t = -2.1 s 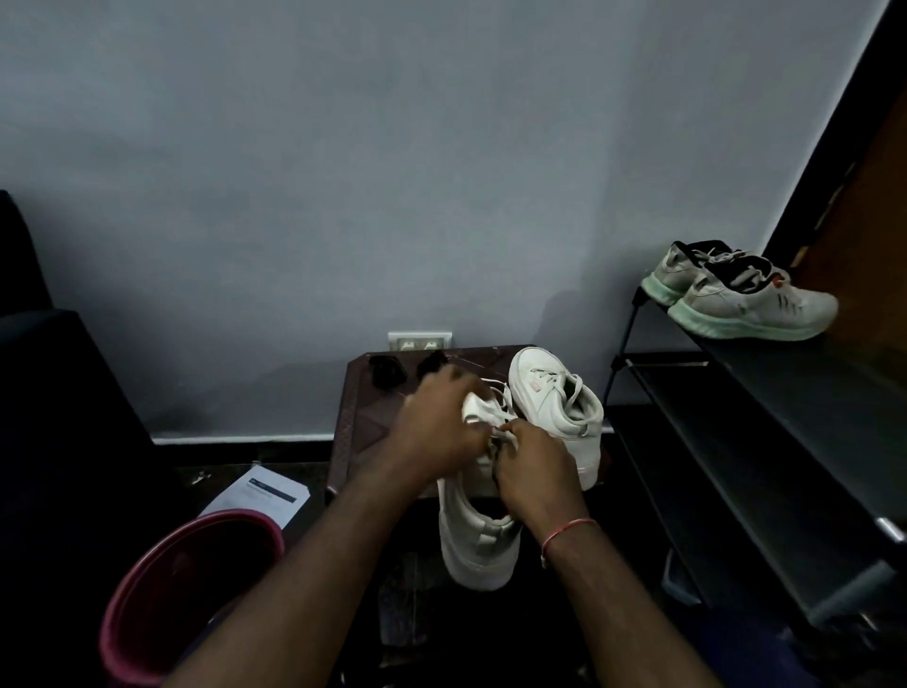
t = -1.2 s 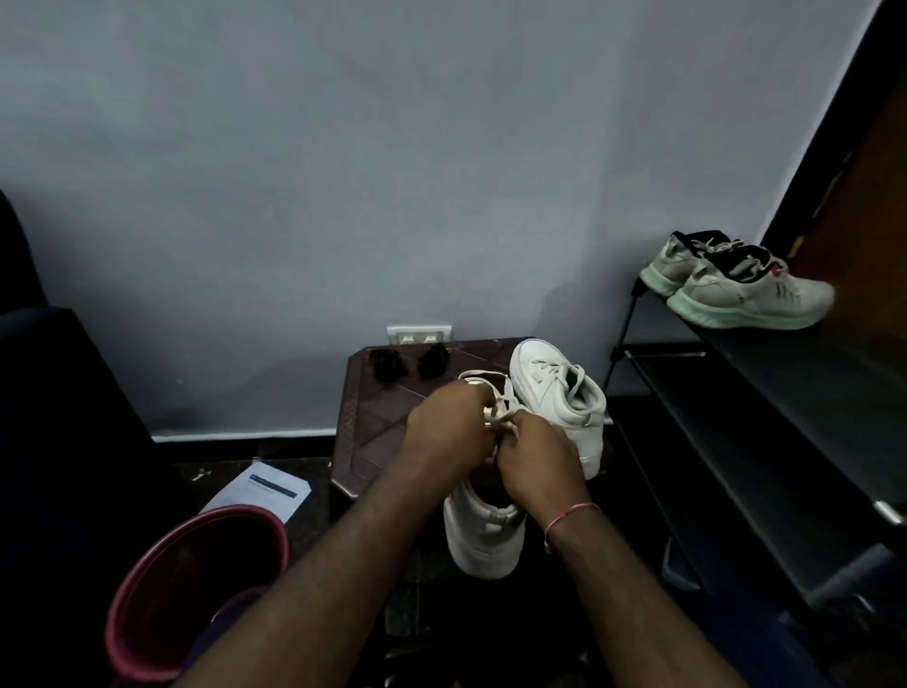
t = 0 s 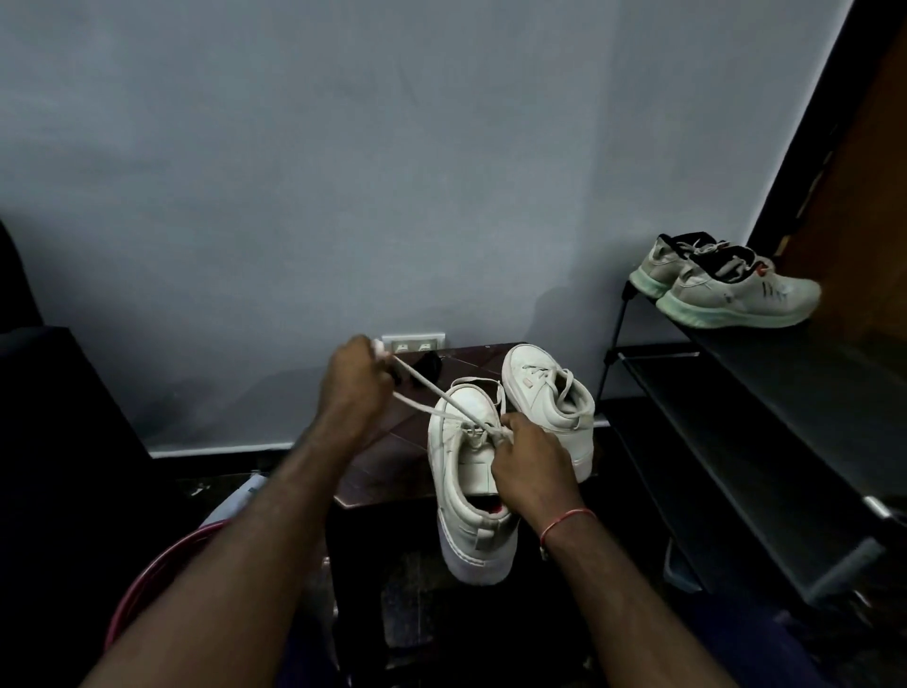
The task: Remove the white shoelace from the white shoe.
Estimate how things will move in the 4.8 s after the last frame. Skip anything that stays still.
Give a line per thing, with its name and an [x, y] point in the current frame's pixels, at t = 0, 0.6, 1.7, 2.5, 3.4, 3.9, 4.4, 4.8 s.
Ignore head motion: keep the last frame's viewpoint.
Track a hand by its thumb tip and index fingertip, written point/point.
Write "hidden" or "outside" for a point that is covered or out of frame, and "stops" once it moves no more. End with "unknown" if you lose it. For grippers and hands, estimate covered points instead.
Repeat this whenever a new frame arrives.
white shoelace: [432, 393] [496, 413] [418, 419] [417, 420] [414, 416] [414, 415] [444, 421] [454, 422]
left hand: [383, 363]/[380, 366] [493, 427]/[484, 414] [462, 452]/[452, 456] [458, 459]/[461, 433] [452, 449]/[460, 430] [456, 450]/[460, 436] [444, 445]/[445, 436] [444, 451]/[447, 434]
right hand: [502, 438]/[495, 418] [504, 442]/[492, 434] [496, 441]/[490, 438] [459, 410]/[469, 420] [475, 415]/[478, 416] [466, 428]/[467, 422] [467, 431]/[472, 416] [510, 354]/[507, 363]

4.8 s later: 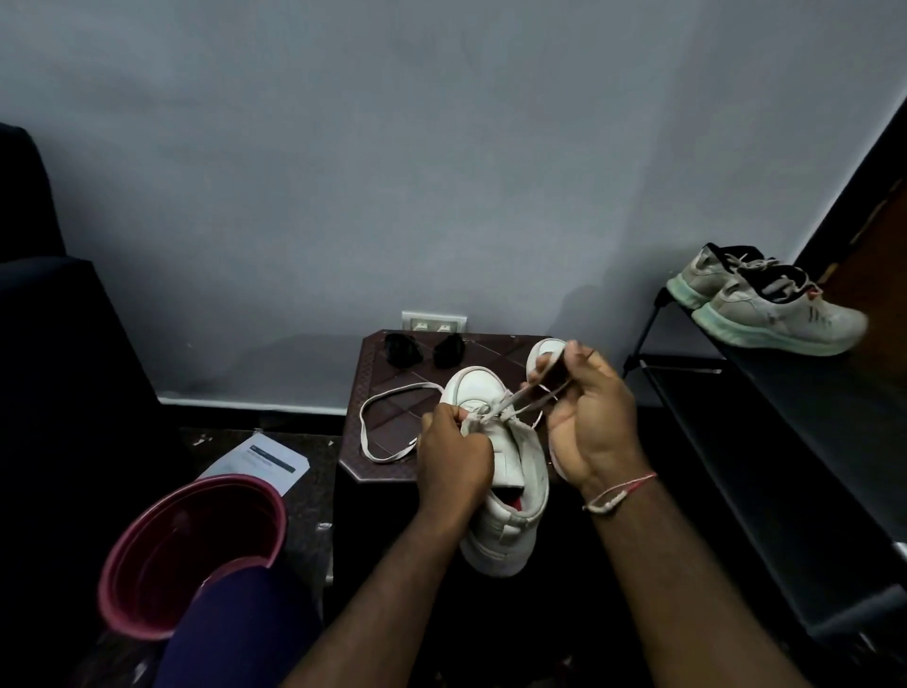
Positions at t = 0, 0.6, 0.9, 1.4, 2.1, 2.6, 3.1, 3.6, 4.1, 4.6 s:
white sneaker: [503, 468] [504, 468] [505, 470] [502, 468] [503, 468] [508, 479] [499, 481] [492, 491] stops
white shoelace: [486, 410] [483, 409] [477, 410] [487, 405] [476, 416] [493, 412] [453, 405] [407, 403] [402, 396] [404, 391]
left hand: [467, 438]/[472, 421] [471, 436]/[471, 424] [477, 434]/[474, 424] [476, 438]/[472, 425] [476, 439]/[477, 423] [479, 465]/[484, 440] [480, 443]/[478, 437] [507, 402]/[509, 395] [505, 402]/[510, 404] [521, 411]/[523, 412]
right hand: [553, 348]/[551, 357] [511, 361]/[508, 370] [488, 398]/[491, 392] [537, 341]/[523, 356] [527, 378]/[512, 388] [477, 282]/[484, 300] [512, 453]/[516, 419] [512, 462]/[523, 449] [517, 455]/[526, 445] [516, 457]/[523, 436]

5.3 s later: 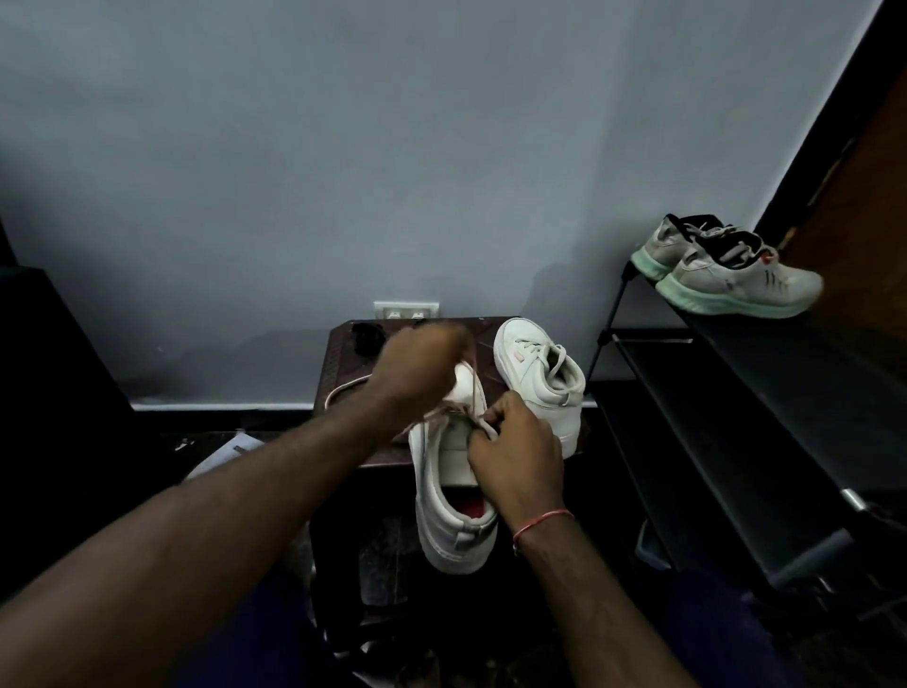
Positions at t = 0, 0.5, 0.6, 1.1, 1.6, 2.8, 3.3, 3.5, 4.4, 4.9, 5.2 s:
white shoelace: [442, 409] [363, 379] [360, 379] [362, 379] [438, 408] [400, 434] [432, 412] [439, 412] [399, 391] stops
left hand: [453, 357]/[467, 356] [470, 392]/[475, 392] [462, 377]/[477, 376] [472, 402]/[482, 397] [439, 327]/[455, 321] [460, 403]/[475, 402] [447, 357]/[451, 358] [490, 330]/[497, 336] [430, 430]/[438, 414] [447, 458]/[443, 402] [448, 462]/[441, 415]
right hand: [479, 428]/[488, 423] [473, 427]/[485, 419] [476, 423]/[488, 420] [475, 428]/[484, 412] [476, 423]/[487, 421] [479, 426]/[482, 419] [477, 425]/[480, 421] [471, 428]/[475, 407] [490, 422]/[484, 411] [464, 412]/[445, 411] [460, 396]/[443, 392]

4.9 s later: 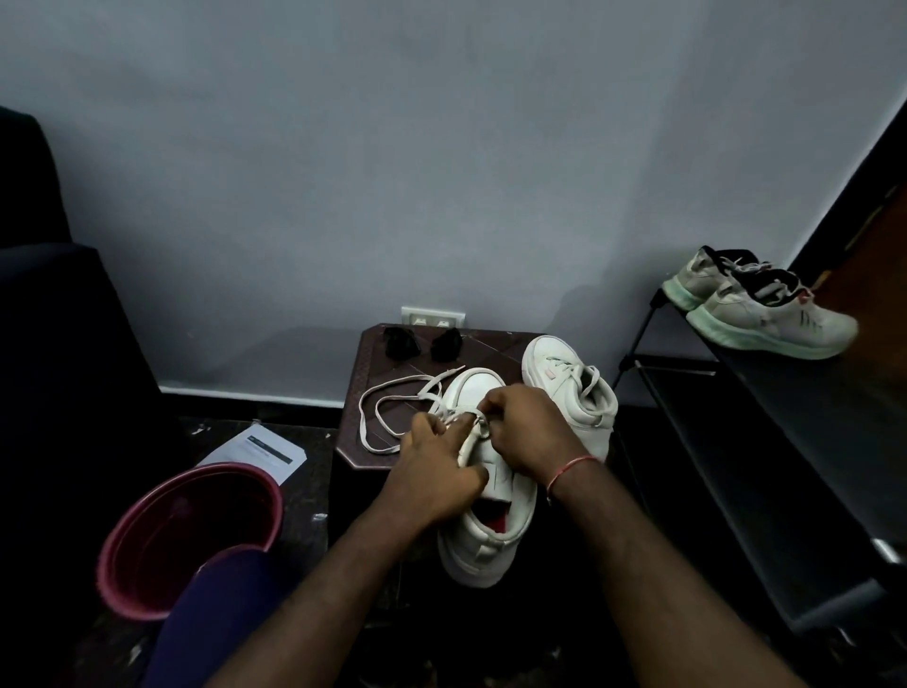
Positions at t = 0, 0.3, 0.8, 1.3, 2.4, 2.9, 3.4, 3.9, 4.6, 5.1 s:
white sneaker: [490, 474] [491, 472] [492, 476] [491, 467] [490, 468] [490, 468] [494, 473] [493, 468] [491, 469] [441, 440]
white shoelace: [431, 399] [433, 398] [428, 400] [429, 401] [463, 407] [469, 409] [452, 415] [493, 422] [512, 405] [513, 385]
left hand: [477, 468]/[474, 411] [480, 471]/[472, 424] [482, 482]/[470, 415] [480, 471]/[467, 421] [472, 476]/[465, 421] [473, 474]/[466, 425] [476, 480]/[467, 429] [476, 475]/[463, 408] [472, 466]/[462, 412] [440, 377]/[431, 368]
right hand: [495, 423]/[476, 421] [495, 407]/[481, 402] [481, 425]/[470, 428] [503, 391]/[480, 378] [524, 329]/[513, 326] [508, 325]/[503, 328] [480, 410]/[468, 406] [491, 333]/[480, 342] [547, 264]/[539, 260] [511, 336]/[514, 335]

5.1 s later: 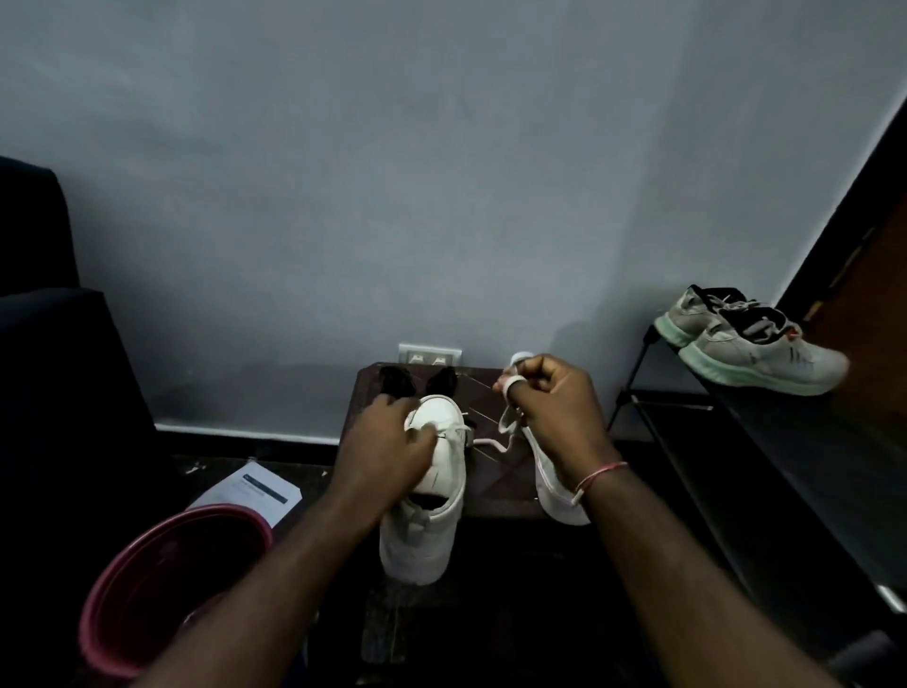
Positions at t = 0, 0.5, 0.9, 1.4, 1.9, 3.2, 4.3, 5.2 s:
white sneaker: [432, 485] [438, 505] [438, 505] [438, 505] [438, 505] [425, 496] stops
white shoelace: [503, 430] [502, 436] [511, 434] [506, 457] [527, 418] [481, 458] [479, 458] [475, 436]
left hand: [433, 421]/[423, 411] [496, 381]/[506, 388] [526, 419]/[520, 424] [498, 433]/[525, 436] [497, 430]/[519, 434] [458, 471]/[436, 435] [462, 478]/[432, 429] [469, 475]/[434, 436]
right hand: [501, 380]/[503, 380] [517, 426]/[497, 393] [522, 416]/[534, 439] [521, 374]/[524, 404] [546, 326]/[532, 358] [490, 408]/[488, 436] [485, 438]/[495, 455] [481, 390]/[464, 410]

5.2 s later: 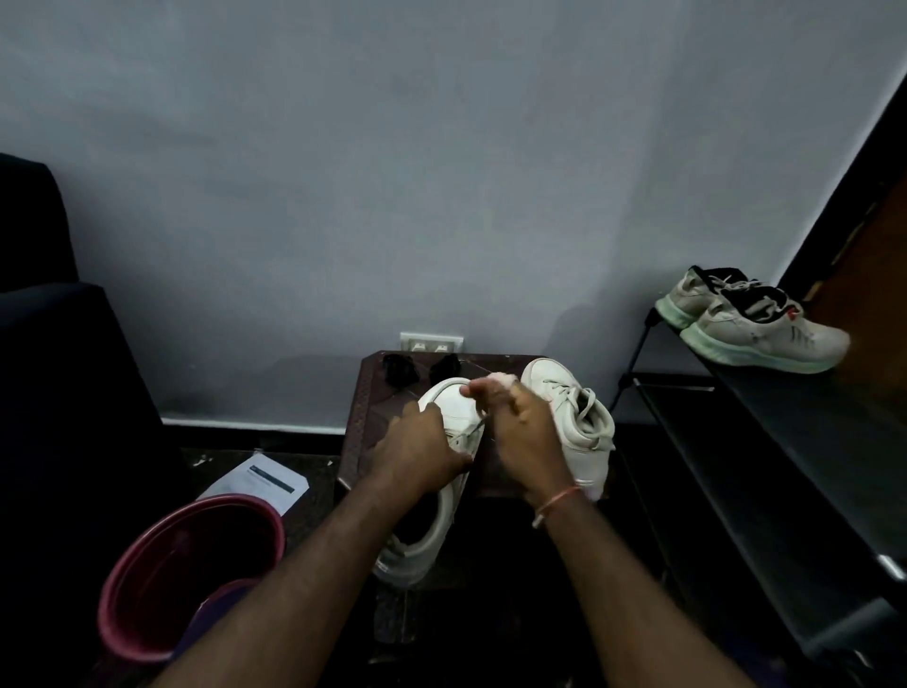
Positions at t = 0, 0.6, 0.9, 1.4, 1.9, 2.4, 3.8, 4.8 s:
white sneaker: [429, 482] [432, 477] [448, 479] [448, 479] [448, 479] [448, 479] [451, 445] [462, 438]
white shoelace: [480, 418] [486, 459] [515, 431] [502, 419] [489, 371] [459, 423] [385, 436] [380, 453]
left hand: [474, 458]/[438, 421] [462, 428]/[439, 408] [469, 355]/[462, 389] [503, 352]/[490, 385] [502, 328]/[485, 351] [475, 342]/[508, 365] [386, 445]/[387, 438] [538, 426]/[526, 390]
right hand: [485, 373]/[468, 393] [481, 430]/[483, 460] [509, 399]/[493, 421] [482, 372]/[463, 404] [485, 350]/[466, 375] [462, 361]/[434, 380] [434, 435]/[446, 396] [540, 405]/[567, 383]

